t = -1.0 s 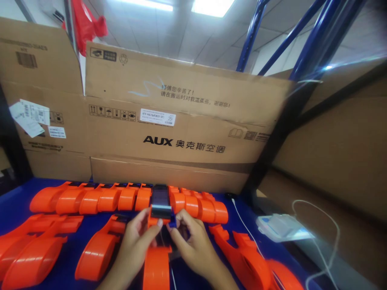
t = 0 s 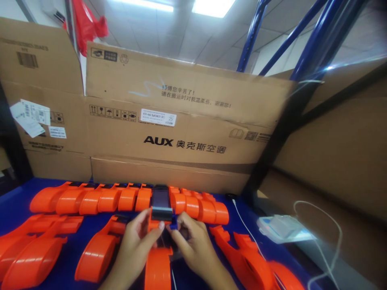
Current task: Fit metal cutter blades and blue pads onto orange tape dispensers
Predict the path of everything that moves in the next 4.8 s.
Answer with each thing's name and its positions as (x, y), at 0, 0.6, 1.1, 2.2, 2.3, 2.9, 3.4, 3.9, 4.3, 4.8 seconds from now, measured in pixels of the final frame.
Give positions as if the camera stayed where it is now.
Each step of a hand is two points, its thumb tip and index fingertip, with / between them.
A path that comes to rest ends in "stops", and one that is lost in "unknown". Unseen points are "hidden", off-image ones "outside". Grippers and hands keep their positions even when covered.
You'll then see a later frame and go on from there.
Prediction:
orange tape dispenser: (158, 262) (158, 265) (161, 268) (162, 265) (166, 266) (165, 263) (180, 253) (178, 246) (176, 241) (159, 220)
small blue plastic pad: (173, 226) (171, 228) (168, 229) (155, 221) (158, 224) (153, 221) (158, 226) (159, 225) (159, 228) hidden
left hand: (164, 220)/(164, 213) (166, 222)/(158, 200) (171, 229)/(172, 213) (154, 214)/(166, 215) (157, 218)/(168, 216) (153, 216)/(167, 211) (158, 221)/(159, 206) (160, 222)/(156, 203) (159, 226)/(153, 201) (161, 222)/(153, 200)
right hand: (172, 226)/(178, 235) (189, 216)/(185, 213) (173, 224)/(174, 214) (199, 249)/(191, 246) (198, 238)/(192, 235) (188, 212)/(182, 214) (182, 224)/(181, 211) (179, 229)/(178, 212) (179, 232)/(180, 205) (171, 237)/(172, 208)

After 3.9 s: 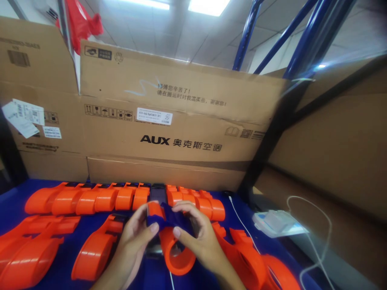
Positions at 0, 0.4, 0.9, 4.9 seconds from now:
orange tape dispenser: (172, 242) (170, 237) (154, 217) (99, 249)
orange tape dispenser: (30, 259) (30, 259) (30, 259) (44, 256)
left hand: (156, 219)/(152, 202) (155, 223)/(150, 199) (158, 219)/(150, 198) (105, 255)/(135, 222)
right hand: (175, 226)/(174, 210) (175, 229)/(176, 202) (168, 235)/(168, 206) (183, 213)/(176, 209)

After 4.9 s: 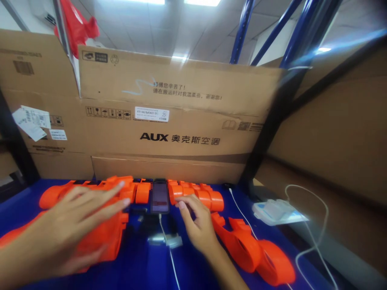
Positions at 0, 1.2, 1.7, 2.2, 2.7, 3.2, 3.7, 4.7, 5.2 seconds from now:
orange tape dispenser: (60, 230) (144, 224) (141, 227) (146, 232) (151, 236) (152, 239) (156, 242) (158, 240) (152, 236)
metal cutter blade: hidden hidden hidden hidden (178, 197) (178, 197) (176, 198) (167, 194) (156, 189)
left hand: (111, 238)/(137, 210) (146, 194)/(148, 197) (144, 191)/(145, 198) unknown
right hand: (181, 202)/(175, 199) (167, 228)/(164, 227) (162, 242)/(161, 239) (164, 229)/(163, 233) (185, 194)/(183, 193) (181, 198)/(180, 196) (179, 200)/(177, 197) (178, 203)/(174, 201) (175, 207)/(174, 211)

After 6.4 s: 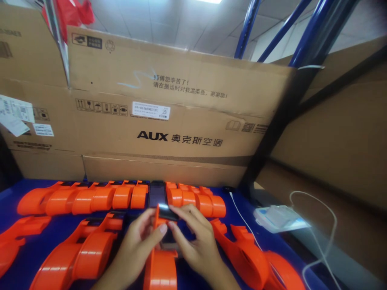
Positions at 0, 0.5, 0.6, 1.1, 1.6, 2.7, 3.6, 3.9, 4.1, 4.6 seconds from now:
orange tape dispenser: (160, 263) (140, 252) (140, 253) (141, 253) (149, 260) (154, 263) (155, 263) (155, 265) (152, 265) (156, 267)
metal cutter blade: (164, 206) (152, 193) (153, 193) (153, 193) (154, 198) (160, 206) (161, 208) (162, 209) (160, 205) hidden
black plastic piece: (169, 214) (150, 198) (152, 199) (151, 199) (152, 204) (159, 213) (160, 215) (161, 216) (158, 212) hidden
small blue plastic pad: hidden hidden hidden hidden (180, 218) (173, 222) (173, 227) (171, 230) (170, 229) (168, 227)
left hand: (167, 222)/(168, 214) (149, 204)/(152, 214) (152, 206)/(153, 213) (152, 206)/(152, 212) (156, 210)/(155, 213) (162, 219)/(162, 214) (163, 221)/(162, 213) (165, 220)/(163, 212) (162, 219)/(161, 207) (170, 232)/(173, 211)
right hand: (176, 221)/(172, 205) (189, 230)/(191, 226) (188, 232)/(189, 228) (176, 234)/(178, 226) (176, 218)/(171, 218) (172, 225)/(178, 232) (172, 227)/(180, 238) (170, 232)/(181, 244) (181, 221)/(183, 227) (174, 224)/(171, 209)

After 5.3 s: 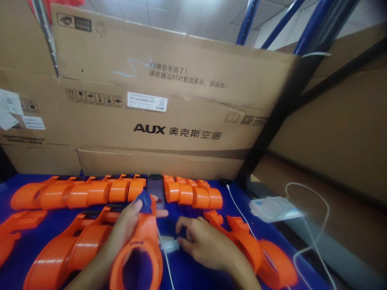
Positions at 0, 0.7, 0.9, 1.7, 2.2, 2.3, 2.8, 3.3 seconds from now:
orange tape dispenser: (161, 262) (170, 267) (169, 262) (176, 239) (173, 234) (172, 233) (151, 213) (150, 211)
small blue plastic pad: (165, 225) (165, 230) (162, 225) (156, 217) (154, 217) (153, 220) hidden hidden
blue plastic pad: hidden (183, 224) (182, 218) (176, 207) (174, 210) (174, 211) (173, 219) (168, 219)
right hand: (181, 236)/(178, 233) (190, 217)/(187, 217) (186, 205)/(184, 204) (182, 215)/(179, 200) (178, 220)/(174, 203) (178, 222)/(175, 201) (168, 232)/(171, 200) (169, 228)/(170, 203)

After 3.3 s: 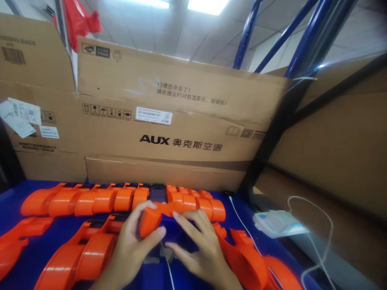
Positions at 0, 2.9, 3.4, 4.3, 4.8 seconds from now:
orange tape dispenser: (155, 221) (103, 254) stops
orange tape dispenser: (11, 246) hidden hidden (152, 249) (152, 259)
right hand: (173, 239)/(175, 213) (210, 218)/(179, 219) (181, 218)/(170, 211) (187, 215)/(177, 214) (176, 245)/(171, 249)

